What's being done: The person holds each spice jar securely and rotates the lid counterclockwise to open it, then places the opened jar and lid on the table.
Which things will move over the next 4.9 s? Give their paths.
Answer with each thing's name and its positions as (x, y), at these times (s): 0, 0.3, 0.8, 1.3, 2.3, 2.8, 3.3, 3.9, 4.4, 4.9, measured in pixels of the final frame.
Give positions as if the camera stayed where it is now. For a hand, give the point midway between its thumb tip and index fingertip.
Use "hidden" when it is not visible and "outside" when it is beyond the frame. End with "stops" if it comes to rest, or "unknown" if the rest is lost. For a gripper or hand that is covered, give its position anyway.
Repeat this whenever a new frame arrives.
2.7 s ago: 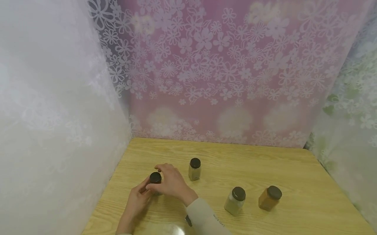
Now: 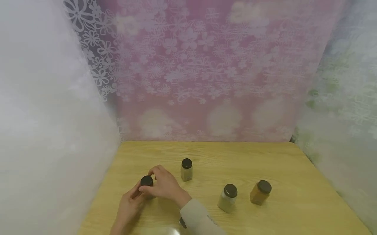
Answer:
black spice jar lid: (147, 181) (147, 182) (147, 182) (147, 182) (147, 182) (147, 182) (148, 182) (148, 182) (150, 183) (155, 188)
right hand: (149, 181) (149, 181) (149, 181) (149, 181) (149, 182) (150, 183) (149, 182) (150, 181) (152, 184) (157, 189)

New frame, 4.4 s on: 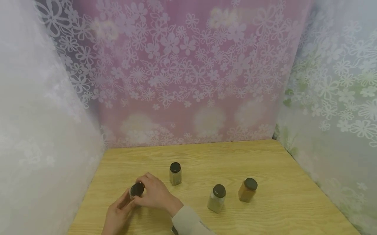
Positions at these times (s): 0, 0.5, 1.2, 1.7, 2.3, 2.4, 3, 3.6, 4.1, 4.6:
black spice jar lid: (137, 189) (143, 194) (147, 213) (149, 220) (149, 225) (150, 226) (154, 228) stops
right hand: (140, 190) (145, 195) (149, 213) (151, 221) (152, 225) (152, 226) (154, 232) (154, 233) (155, 234) (155, 231)

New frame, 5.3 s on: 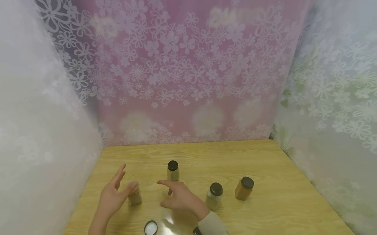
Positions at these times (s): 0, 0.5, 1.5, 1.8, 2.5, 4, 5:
left hand: (135, 172) (147, 164) (169, 163) (171, 165) (173, 169) stops
right hand: (163, 192) (170, 186) (179, 180) (180, 178) (182, 171) (177, 164) (176, 163)

